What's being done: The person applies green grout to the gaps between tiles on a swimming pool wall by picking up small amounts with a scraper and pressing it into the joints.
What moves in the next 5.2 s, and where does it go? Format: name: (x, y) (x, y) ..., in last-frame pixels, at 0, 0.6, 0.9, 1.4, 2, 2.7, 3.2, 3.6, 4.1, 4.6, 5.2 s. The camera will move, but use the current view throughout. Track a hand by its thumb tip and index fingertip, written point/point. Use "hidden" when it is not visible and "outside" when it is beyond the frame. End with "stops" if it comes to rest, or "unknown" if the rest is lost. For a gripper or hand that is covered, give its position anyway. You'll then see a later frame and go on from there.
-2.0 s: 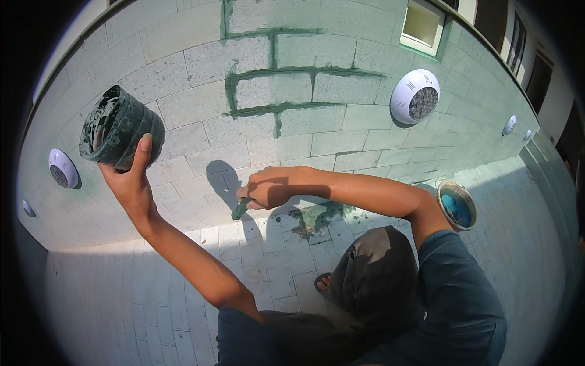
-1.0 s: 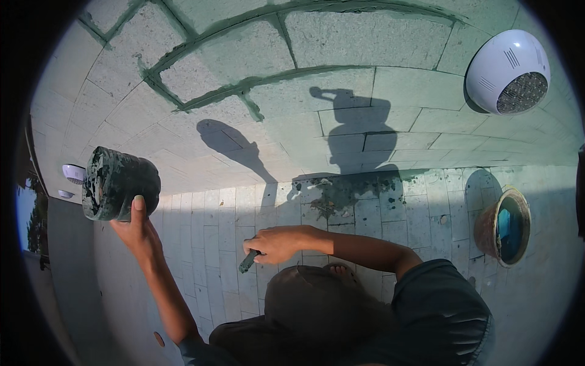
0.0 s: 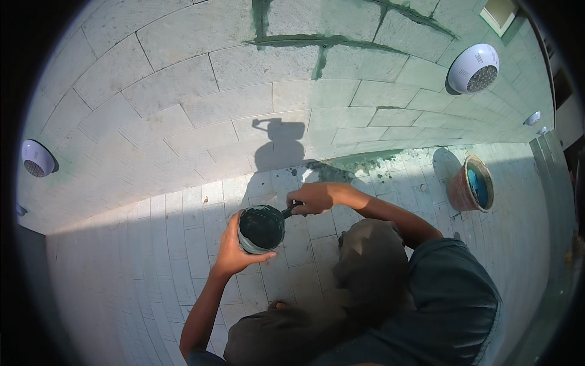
plastic cup of green grout: (261, 229) (252, 226) (244, 250) (258, 244) (221, 253) (185, 299) (186, 303) (188, 305) (190, 305) stops
small dark grout scraper: (291, 210) (287, 179) (250, 250) (269, 245) (284, 185) (363, 100) (331, 91) (350, 91) (353, 93) (363, 95) (305, 100)
left hand: (274, 254)/(246, 209) (264, 245)/(232, 209) (254, 252)/(222, 235) (271, 251)/(241, 230) (246, 270)/(207, 247) (215, 317)/(162, 282) (220, 323)/(160, 277) (222, 325)/(162, 279) (224, 327)/(164, 280) (228, 329)/(166, 281) (230, 329)/(165, 281)
right hand: (293, 212)/(293, 207) (298, 187)/(299, 173) (266, 255)/(259, 244) (270, 251)/(266, 244) (297, 194)/(286, 182) (359, 105)/(365, 99) (324, 100)/(334, 90) (350, 99)/(357, 90) (349, 101)/(358, 92) (358, 105)/(367, 94) (304, 108)/(312, 93)

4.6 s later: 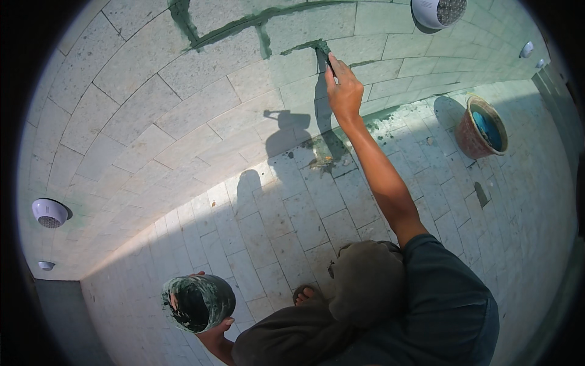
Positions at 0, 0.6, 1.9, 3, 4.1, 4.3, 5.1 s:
small dark grout scraper: (326, 58) (266, 80) (277, 66) (256, 77) (268, 73) (304, 57) (332, 52)
right hand: (325, 69)/(329, 56) (267, 88)/(271, 72) (284, 69)/(282, 61) (256, 92)/(260, 75) (271, 82)/(274, 71) (306, 63)/(312, 55) (328, 59)/(336, 52)

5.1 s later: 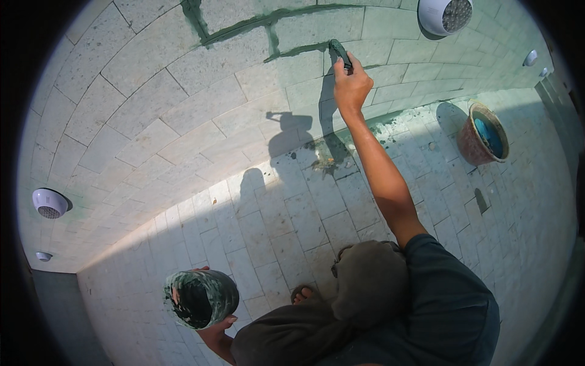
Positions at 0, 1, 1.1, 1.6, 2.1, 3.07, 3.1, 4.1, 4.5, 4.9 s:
plastic cup of green grout: hidden (255, 243) (255, 244) (263, 241) (265, 244) (270, 244) (270, 243) (279, 244) (274, 245) (261, 249)
small dark grout scraper: (341, 54) (257, 233) (258, 242) (273, 237) (271, 239) hidden hidden (288, 244) (281, 233) (292, 120)
right hand: (336, 61)/(344, 55) (265, 237)/(256, 228) (268, 243)/(265, 235) (275, 245)/(270, 240) (275, 244)/(271, 234) (279, 245)/(280, 239) (280, 246)/(281, 240) (294, 247)/(294, 241) (289, 225)/(283, 225) (306, 127)/(299, 119)

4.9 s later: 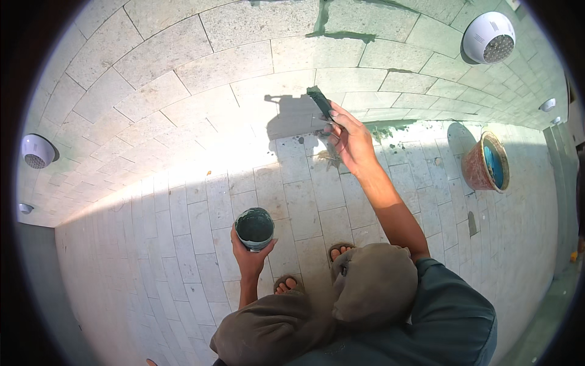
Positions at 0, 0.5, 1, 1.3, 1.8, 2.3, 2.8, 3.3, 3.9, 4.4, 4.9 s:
small dark grout scraper: (321, 102) (331, 51) (333, 53) (356, 52) (312, 53) (310, 53) (331, 49) (282, 54) (272, 56) (360, 53) (271, 54)
right hand: (335, 113)/(328, 103) (323, 58)/(333, 48) (330, 58)/(339, 48) (345, 58)/(357, 50) (311, 61)/(321, 48) (301, 61)/(311, 48) (320, 56)/(332, 45) (281, 64)/(288, 50) (270, 66)/(276, 52) (354, 56)/(362, 49) (268, 63)/(277, 51)

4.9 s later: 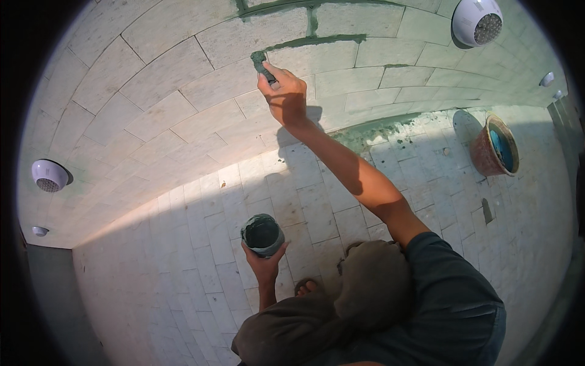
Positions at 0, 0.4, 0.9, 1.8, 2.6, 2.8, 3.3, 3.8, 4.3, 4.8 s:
plastic cup of green grout: (262, 235) (261, 235) (261, 236) (260, 239) (266, 239) (270, 240) (280, 240) (273, 238) (268, 239) (264, 240)
small dark grout scraper: (264, 69) (328, 52) (261, 64) (253, 75) (259, 133) (273, 226) (290, 240) (283, 220) (306, 60) (276, 77)
right hand: (263, 77)/(269, 65) (321, 54)/(328, 49) (252, 74)/(258, 61) (253, 83)/(257, 69) (266, 138)/(260, 125) (281, 226)/(269, 218) (295, 246)/(289, 239) (291, 208)/(284, 213) (308, 74)/(308, 56) (287, 89)/(277, 72)

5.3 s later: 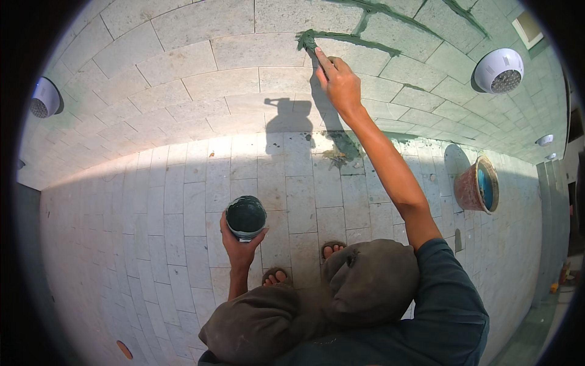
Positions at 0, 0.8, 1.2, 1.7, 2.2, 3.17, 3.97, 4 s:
small dark grout scraper: (313, 51) (313, 51) (305, 69) (301, 85) (316, 50) (304, 68) stops
right hand: (317, 71)/(316, 50) (316, 67)/(316, 47) (309, 81)/(307, 62) (307, 92)/(305, 75) (315, 55)/(318, 41) (303, 76)/(303, 59) (305, 73)/(306, 59) (306, 70)/(307, 55)

